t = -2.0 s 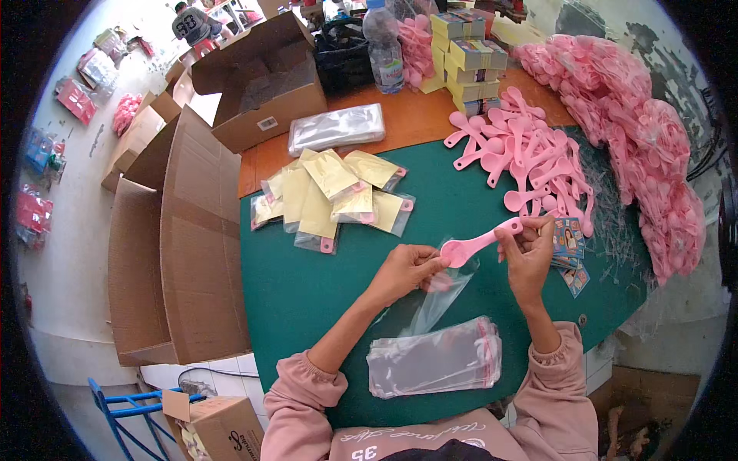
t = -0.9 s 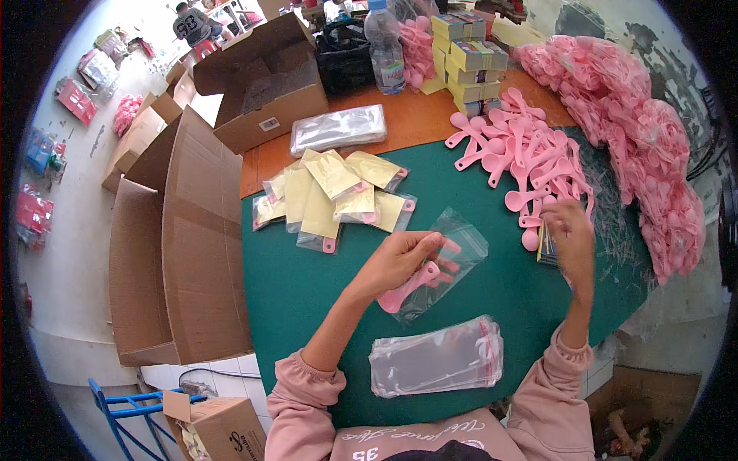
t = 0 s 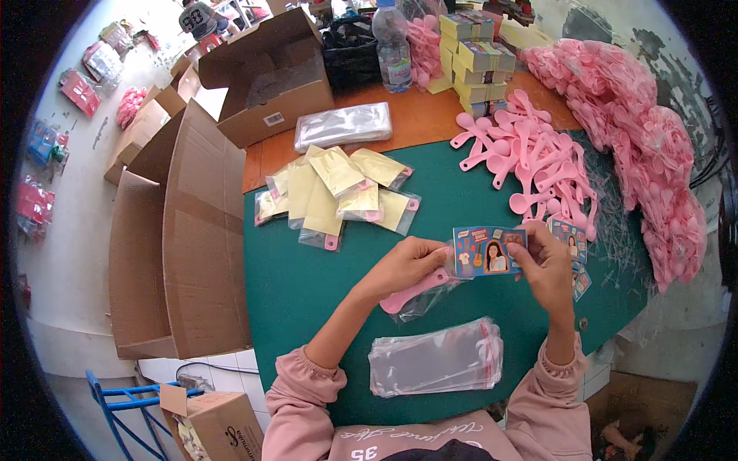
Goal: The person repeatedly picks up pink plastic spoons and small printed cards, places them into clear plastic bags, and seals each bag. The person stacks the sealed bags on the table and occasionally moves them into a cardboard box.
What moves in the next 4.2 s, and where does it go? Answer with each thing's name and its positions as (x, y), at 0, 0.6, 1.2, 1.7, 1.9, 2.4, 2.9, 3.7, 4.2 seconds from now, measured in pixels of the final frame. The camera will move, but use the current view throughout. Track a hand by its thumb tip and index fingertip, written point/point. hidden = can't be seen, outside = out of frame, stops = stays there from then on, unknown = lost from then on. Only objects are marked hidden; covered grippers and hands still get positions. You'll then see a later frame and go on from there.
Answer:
pink plastic spoon: (413, 292) (408, 292) (437, 303) (453, 276) (454, 272) hidden hidden hidden hidden
clear plastic bag: (429, 286) (429, 283) (450, 295) (462, 273) (463, 270) (453, 214) (453, 222) (441, 228) (444, 227)
printed card with yellow back: (489, 251) (483, 264) (462, 287) (455, 267) (456, 263) (456, 199) (453, 210) (441, 216) (444, 216)
left hand: (448, 251)/(455, 262) (450, 258)/(453, 271) (448, 290)/(451, 242) (427, 292)/(450, 242) (429, 281)/(443, 227) (432, 254)/(423, 222) (441, 277)/(432, 220) (436, 251)/(452, 243) (431, 250)/(443, 243)
right hand: (518, 238)/(518, 234) (507, 252)/(507, 245) (474, 283)/(477, 275) (482, 265)/(485, 261) (481, 266)/(486, 261) (449, 264)/(448, 246) (447, 274)/(451, 266) (528, 220)/(539, 196) (456, 259)/(458, 246)

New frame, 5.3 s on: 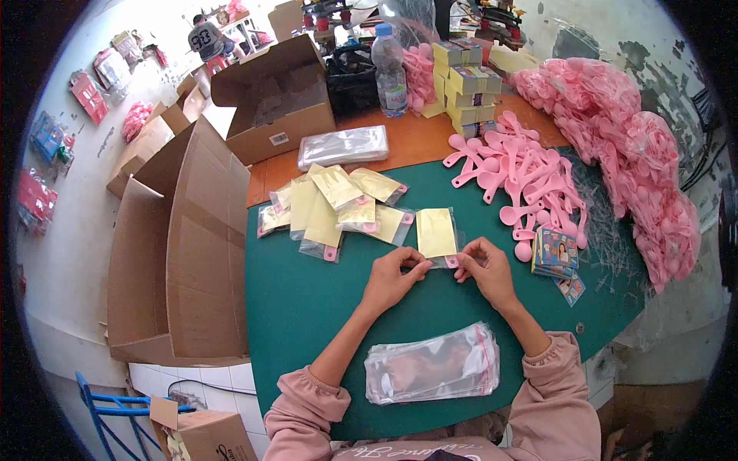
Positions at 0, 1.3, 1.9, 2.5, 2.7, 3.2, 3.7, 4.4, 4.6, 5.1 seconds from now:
clear plastic bag: (437, 239) (335, 214) stops
printed card with yellow back: (436, 232) (334, 208) stops
pink plastic spoon: hidden (545, 187) (493, 250) (490, 262) (485, 254) (475, 259) (452, 284) (419, 286) (419, 285) (413, 283)
clear plastic bag: hidden (436, 364) (438, 350) (427, 305) (418, 305) (426, 306) (440, 288) (440, 255) (441, 260) (429, 258)
printed card with yellow back: (556, 250) (556, 250) (556, 250) (556, 250) (556, 250) (556, 250) (556, 250) (557, 247) (568, 241) (483, 237)
left hand: (427, 268)/(421, 265) (462, 338)/(456, 324) (456, 322)/(457, 319) (444, 291)/(441, 281) (441, 276)/(437, 266) (439, 276)/(440, 263) (450, 269)/(460, 280) (432, 235)/(449, 245) (437, 240)/(451, 250) (430, 239)/(442, 249)
right hand: (456, 257)/(461, 255) (545, 203)/(544, 199) (523, 235)/(515, 238) (511, 240)/(513, 235) (513, 230)/(523, 222) (500, 241)/(512, 231) (486, 255)/(487, 249) (569, 244)/(582, 237) (587, 237)/(596, 230) (513, 226)/(507, 224)

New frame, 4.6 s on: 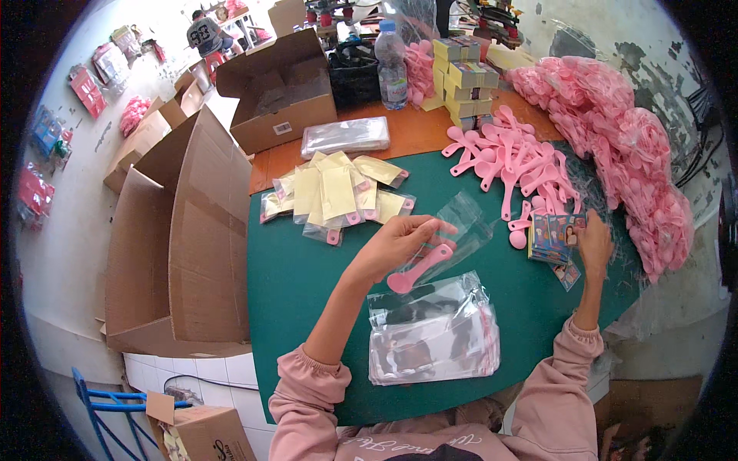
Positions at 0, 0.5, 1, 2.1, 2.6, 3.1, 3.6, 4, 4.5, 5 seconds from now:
pink plastic spoon: (420, 267) (413, 266) (414, 266) (422, 279) (426, 278) (457, 261) hidden hidden hidden hidden
clear plastic bag: (441, 242) (428, 242) (434, 241) (445, 255) (440, 263) (460, 251) (448, 227) (443, 216) (444, 219) (438, 220)
printed card with yellow back: (562, 230) (480, 222) (508, 198) (457, 248) (451, 254) (451, 247) (444, 215) (444, 202) (445, 205) (437, 208)
left hand: (437, 222)/(450, 233) (429, 223)/(441, 233) (431, 224)/(443, 235) (443, 240)/(441, 253) (449, 248)/(446, 232) (421, 265)/(433, 231) (436, 242)/(422, 218) (431, 250)/(426, 222) (429, 245)/(426, 219) (428, 241)/(439, 241)
right hand: (580, 226)/(589, 219) (508, 210)/(503, 209) (526, 202)/(520, 201) (558, 174)/(554, 168) (457, 260)/(459, 249) (471, 249)/(477, 244) (465, 245)/(453, 228) (449, 254)/(446, 238) (437, 269)/(441, 261) (501, 227)/(498, 211)

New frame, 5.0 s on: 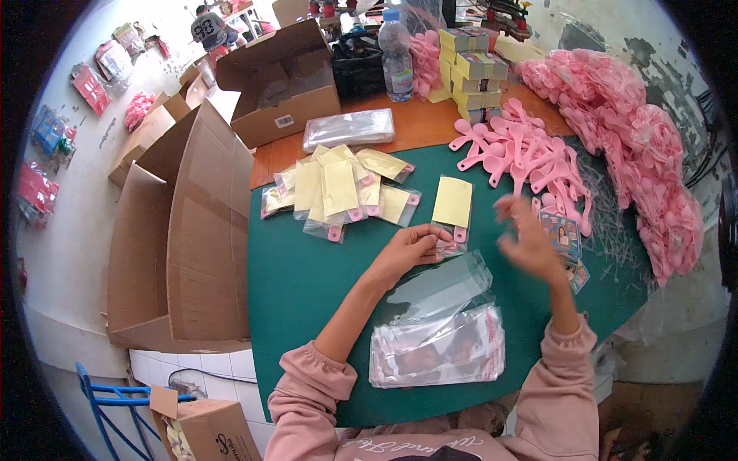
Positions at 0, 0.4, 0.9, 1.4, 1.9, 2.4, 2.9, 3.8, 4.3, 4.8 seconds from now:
clear plastic bag: (452, 214) (458, 216) (457, 215) (455, 215) (375, 160) stops
printed card with yellow back: (452, 202) (458, 206) (456, 210) (454, 207) (374, 153) (365, 158) stops
pink plastic spoon: hidden hidden hidden (526, 191) (529, 180) (532, 182) (492, 220) (504, 222) (481, 240) (434, 269)
clear plastic bag: (438, 288) (438, 288) (438, 288) (438, 288) (438, 288) (454, 278) (450, 267) (454, 268) (465, 257) (459, 247)
left hand: (442, 236)/(453, 236) (444, 247)/(447, 228) (444, 242)/(438, 243) (443, 235)/(440, 228) (375, 193)/(369, 165) (455, 264)/(453, 249) (451, 247)/(441, 237) (459, 246)/(460, 231) (464, 243)/(471, 241) (463, 229)/(475, 239)
right hand: (517, 225)/(515, 208) (479, 242)/(481, 231) (476, 235)/(480, 234) (477, 234)/(472, 220) (522, 193)/(532, 181) (536, 202)/(534, 180) (515, 206)/(513, 204) (516, 208)/(536, 201) (503, 217)/(514, 211) (506, 261)/(474, 238)

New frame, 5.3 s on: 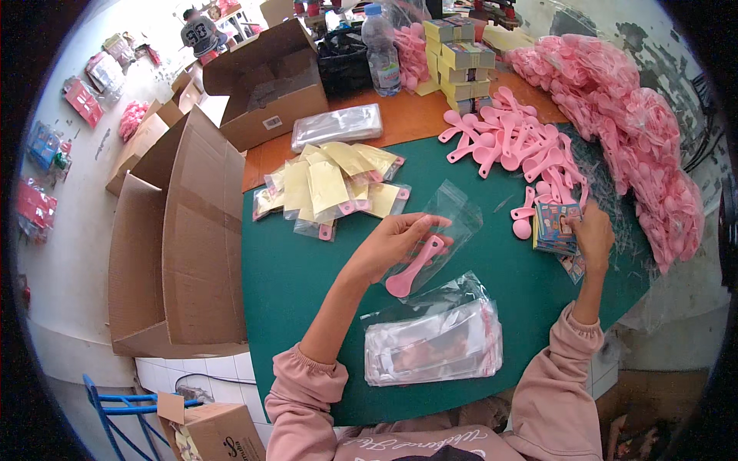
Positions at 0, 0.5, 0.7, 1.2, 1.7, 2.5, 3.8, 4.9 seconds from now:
pink plastic spoon: (415, 266) (416, 273) (414, 277) (432, 296) (458, 238) hidden hidden hidden
clear plastic bag: (434, 237) (429, 249) (430, 257) (442, 284) (464, 229) (449, 213) stops
printed card with yellow back: (559, 222) (491, 212) (477, 233) (451, 272) (454, 222) (448, 199) (447, 193) (444, 204)
left hand: (431, 218)/(445, 226) (440, 228)/(452, 237) (441, 234)/(447, 246) (450, 262)/(450, 233) (424, 235)/(422, 198) (433, 247)/(427, 218) (431, 229)/(438, 232) (434, 243)/(430, 240)
right hand: (567, 219)/(583, 217) (522, 200)/(522, 196) (505, 215)/(507, 210) (469, 263)/(472, 253) (484, 228)/(487, 226) (446, 268)/(448, 256) (531, 182)/(523, 173) (465, 235)/(466, 239)

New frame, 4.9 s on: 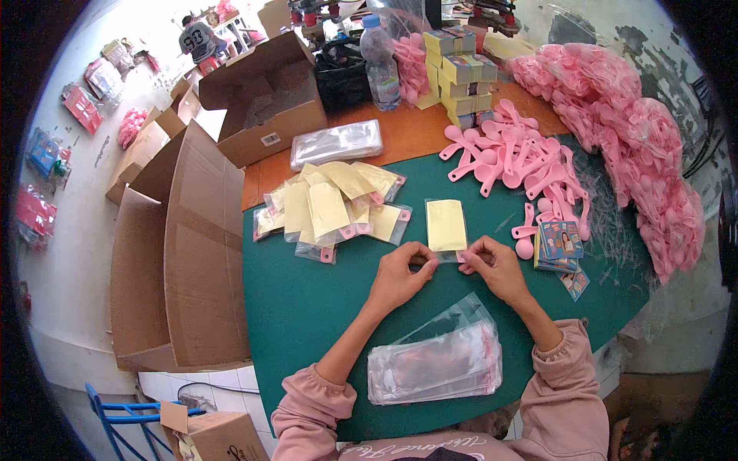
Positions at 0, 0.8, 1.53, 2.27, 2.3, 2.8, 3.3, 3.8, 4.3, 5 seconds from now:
clear plastic bag: (446, 230) (446, 230) (322, 195) stops
printed card with yellow back: (445, 225) (446, 224) (319, 189) stops
pink plastic spoon: hidden hidden (459, 161) (468, 206) (469, 201) (471, 247) (459, 268) (444, 273) (403, 287) (410, 302)
clear plastic bag: (441, 327) (441, 327) (441, 327) (429, 313) (431, 311) (416, 297) (426, 294) (429, 285) (410, 261) (424, 282)
left hand: (435, 263)/(430, 259) (434, 262)/(432, 247) (368, 229)/(356, 214) (437, 291)/(435, 286) (437, 289)/(435, 285) (429, 265)/(427, 253) (441, 269)/(441, 257) (441, 257)/(445, 254) (419, 242)/(442, 248) (435, 259)/(450, 268)
right hand: (465, 255)/(466, 257) (465, 252)/(463, 238) (464, 188)/(472, 165) (483, 213)/(481, 204) (483, 210)/(482, 202) (484, 235)/(485, 233) (470, 256)/(472, 251) (474, 242)/(472, 230) (575, 192)/(559, 178) (589, 233)/(599, 232)

